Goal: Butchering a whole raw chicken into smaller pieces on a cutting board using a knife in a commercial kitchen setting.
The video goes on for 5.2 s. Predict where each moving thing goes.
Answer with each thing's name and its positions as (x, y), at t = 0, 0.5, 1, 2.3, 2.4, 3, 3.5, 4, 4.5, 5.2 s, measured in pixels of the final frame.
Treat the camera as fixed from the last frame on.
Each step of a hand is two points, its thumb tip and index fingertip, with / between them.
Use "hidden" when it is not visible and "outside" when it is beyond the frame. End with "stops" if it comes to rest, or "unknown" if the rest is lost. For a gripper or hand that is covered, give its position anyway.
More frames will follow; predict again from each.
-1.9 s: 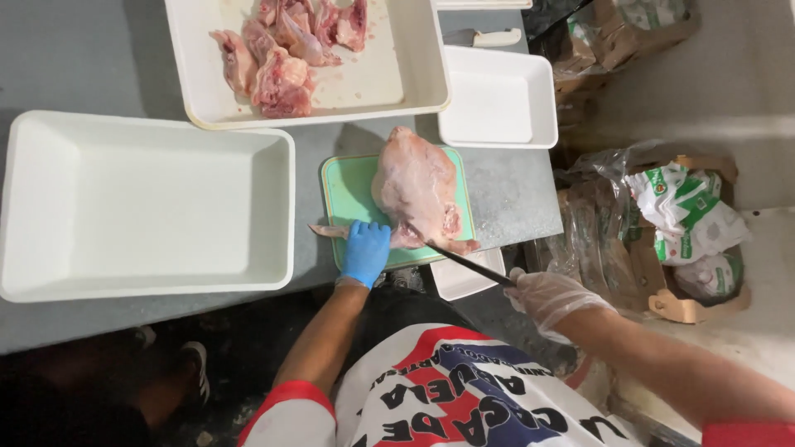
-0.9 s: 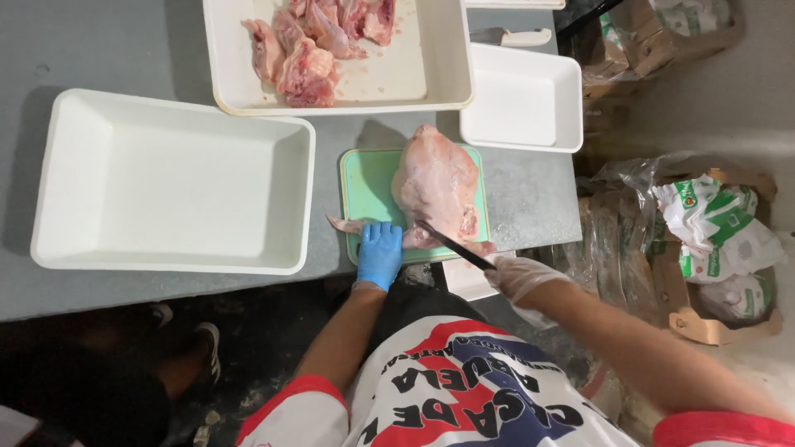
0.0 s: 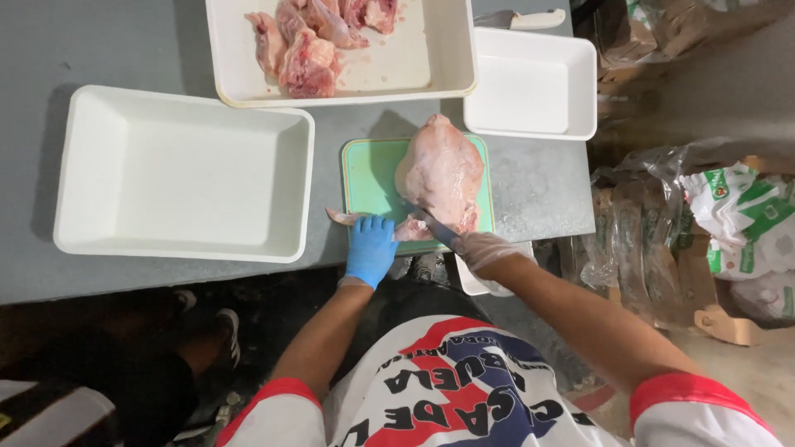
whole raw chicken: (441, 171) (447, 171) (460, 183) (397, 218) (402, 219) (421, 212) (412, 210) (413, 211) (416, 209) (419, 209)
long knife with dark handle: (441, 231) (454, 249) (552, 236) (532, 224) (529, 226) (445, 164) (445, 161) (450, 191) (465, 226) (520, 162)
chicken wing: (366, 222) (370, 226) (312, 53) stops
left hand: (394, 236)/(388, 228) (425, 224)/(418, 216) (456, 134)/(442, 120) (376, 169)/(370, 178) (385, 176)/(378, 191) (429, 155)/(414, 163) (411, 156)/(391, 162) (411, 153)/(392, 161) (416, 151)/(398, 161) (414, 150)/(401, 163)
right hand: (464, 251)/(467, 252) (471, 272)/(462, 242) (565, 268)/(567, 268) (547, 254)/(544, 250) (542, 257)/(540, 254) (460, 196)/(463, 194) (467, 203)/(469, 186) (460, 227)/(470, 223) (495, 264)/(495, 247) (449, 202)/(450, 195)

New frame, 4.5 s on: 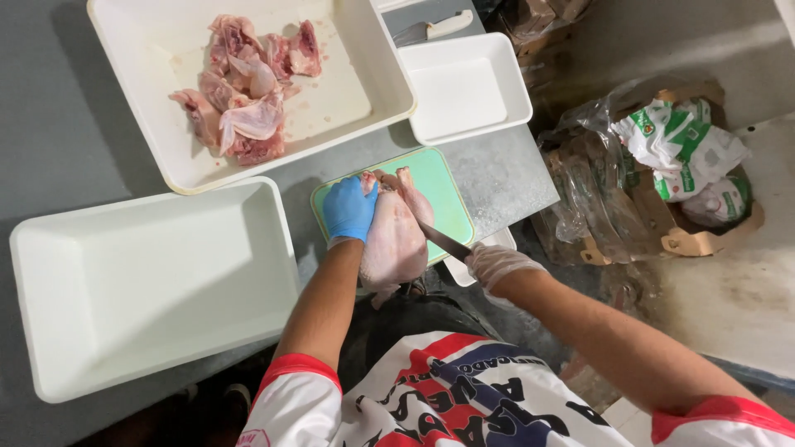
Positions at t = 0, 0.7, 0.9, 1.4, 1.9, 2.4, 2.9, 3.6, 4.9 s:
whole raw chicken: (394, 236) (397, 236) (392, 237) (377, 240) (395, 212) (393, 219) (394, 215) (393, 202) (391, 208)
long knife with dark handle: (445, 241) (476, 170) (485, 157) (442, 204) (517, 251) (464, 204) (432, 180) (453, 187) (462, 197)
left hand: (378, 183)/(363, 196) (375, 183)/(367, 198) (376, 196)/(361, 206) (348, 195)/(337, 213) (459, 203)/(435, 182) (410, 238)/(423, 211) (414, 237)/(412, 214) (385, 232)/(364, 222) (375, 241)/(371, 234)
right hand: (482, 269)/(477, 251) (423, 224)/(422, 215) (429, 214)/(429, 208) (443, 210)/(446, 210) (544, 268)/(545, 259) (489, 229)/(489, 225) (471, 195)/(466, 191) (465, 180)/(461, 178) (467, 189)/(480, 188)

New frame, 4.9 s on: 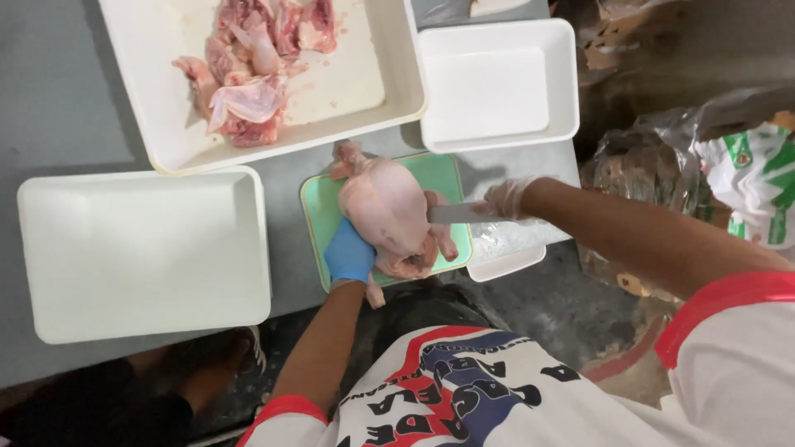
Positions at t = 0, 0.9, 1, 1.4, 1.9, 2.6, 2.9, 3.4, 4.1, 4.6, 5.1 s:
whole raw chicken: (388, 209) (388, 219) (385, 223) (384, 223) (378, 216) (382, 219) (381, 220) (376, 218) (374, 206) (365, 199) (373, 215)
long knife with dark handle: (462, 214) (492, 242) (481, 233) (425, 212) (417, 196) (432, 222) (443, 237) (492, 259) (484, 255) (452, 270) (414, 225)
left hand: (363, 241)/(361, 231) (399, 238)/(392, 201) (396, 243)/(390, 206) (405, 244)/(392, 206) (404, 237)/(392, 207) (406, 235)/(394, 203) (405, 231)/(391, 199) (399, 237)/(408, 211) (395, 197)/(386, 191) (367, 206)/(362, 199) (395, 244)/(388, 246)
right hand: (466, 209)/(488, 205) (511, 280)/(511, 266) (509, 270)/(507, 255) (464, 233)/(463, 233) (455, 224)/(453, 222) (465, 245)/(469, 244) (477, 276)/(469, 263) (522, 301)/(523, 281) (494, 315)/(497, 315) (467, 316)/(471, 311) (423, 280)/(437, 263)

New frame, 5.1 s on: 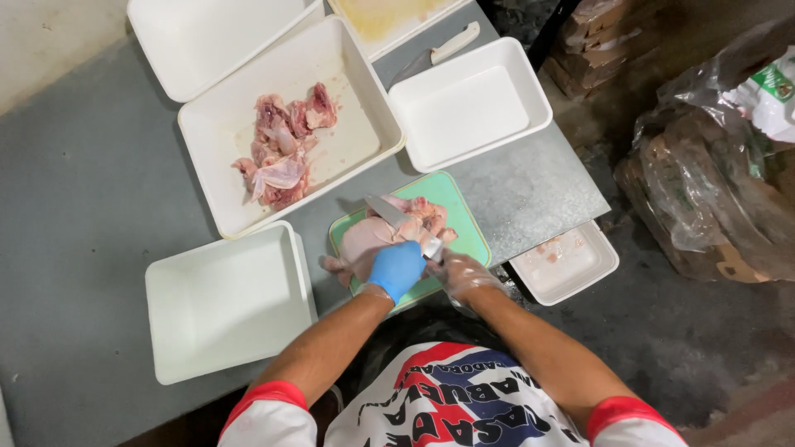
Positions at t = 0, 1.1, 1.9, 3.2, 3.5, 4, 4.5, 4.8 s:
whole raw chicken: (388, 236) (396, 236) (382, 229) (397, 222) (398, 224) (390, 231) (401, 225) (408, 228)
long knife with dark handle: (407, 227) (407, 251) (391, 273) (473, 269) (423, 289) (437, 288) (458, 297) (472, 283)
piece of chicken skin: hidden hidden (332, 239) (367, 237) (371, 239) (365, 247) (369, 241) (371, 243)
left hand: (412, 257)/(408, 261) (381, 229)/(378, 226) (304, 234)/(300, 237) (383, 262)/(387, 263) (396, 263)/(398, 264) (381, 287)/(383, 283) (371, 205)/(361, 209) (377, 195)/(366, 199)
right hand: (424, 272)/(440, 258) (427, 278)/(431, 277) (422, 291)/(442, 292) (511, 299)/(518, 292) (459, 326)/(468, 314) (465, 317)/(469, 306) (479, 343)/(503, 322) (494, 321)/(511, 311)

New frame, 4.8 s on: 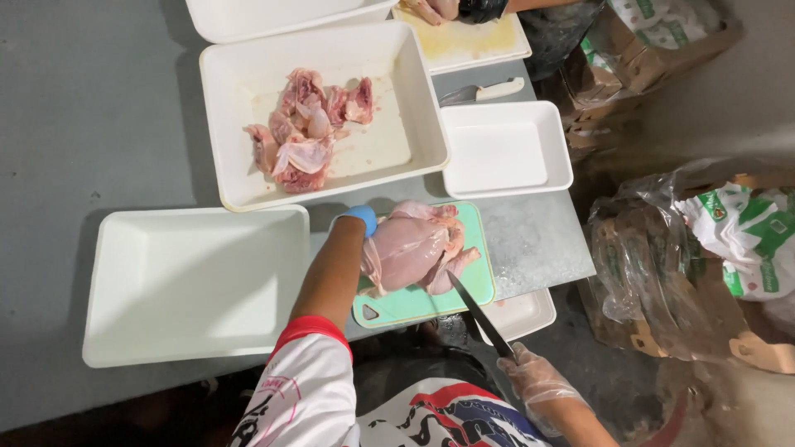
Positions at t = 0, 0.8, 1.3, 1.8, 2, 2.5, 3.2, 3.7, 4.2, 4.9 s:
whole raw chicken: (412, 248) (433, 271) (447, 276) (405, 266) (412, 259) (423, 245) (425, 246) (433, 248) (438, 231) (437, 237)
long knife with dark handle: (482, 318) (517, 317) (469, 294) (568, 279) (544, 306) (541, 268) (491, 266) (458, 275) (470, 287) (453, 288)
piece of chicken skin: (371, 255) (426, 267) (447, 281) hidden hidden hidden (387, 265) (383, 270) (396, 243) (395, 257)
left hand: (392, 208)/(376, 209) (417, 270)/(414, 279) (452, 293)/(437, 291) (412, 264)/(385, 247) (424, 241)/(412, 234) (409, 210)/(387, 219) (390, 277)/(387, 277) (388, 287)/(372, 269) (403, 248)/(399, 251) (389, 266)/(388, 262)
right hand: (501, 360)/(513, 352) (557, 357)/(564, 354) (475, 320)/(483, 316) (565, 333)/(583, 343) (554, 350)/(566, 359) (565, 308)/(576, 305) (526, 314)/(528, 305) (487, 313)/(492, 317) (493, 337)/(507, 317) (476, 309)/(483, 305)

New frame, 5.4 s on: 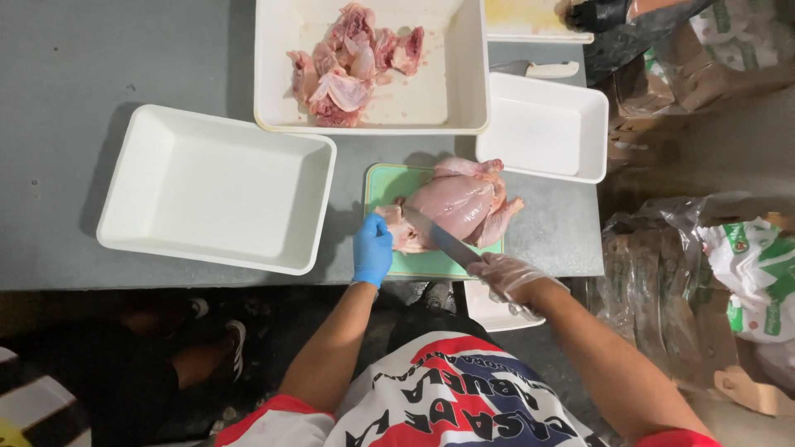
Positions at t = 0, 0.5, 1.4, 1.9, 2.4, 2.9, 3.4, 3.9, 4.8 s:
whole raw chicken: (455, 205) (450, 209) (450, 209) (450, 209) (450, 209) (450, 209) (450, 209) (450, 209) (433, 205)
long knife with dark handle: (447, 242) (462, 253) (448, 277) (444, 283) (426, 266) (401, 238) (484, 329) outside (615, 352)
piece of chicken skin: (397, 228) (392, 227) (409, 230) (394, 235) (383, 240) (373, 247) (375, 244) (575, 327) (568, 294)
left hand: (381, 235)/(380, 233) (409, 255)/(401, 223) (407, 233)/(410, 235) (394, 247)/(393, 246) (383, 257)/(385, 242) (383, 266)/(379, 259) (381, 254)/(383, 237) (567, 324)/(552, 329) (481, 241)/(475, 235)
right hand: (488, 289)/(481, 283) (477, 295)/(492, 290) (463, 320)/(473, 316) (455, 322)/(466, 315) (434, 295)/(451, 289) (409, 269)/(425, 271) (489, 366)/(499, 366) outside (602, 389)/(601, 404)

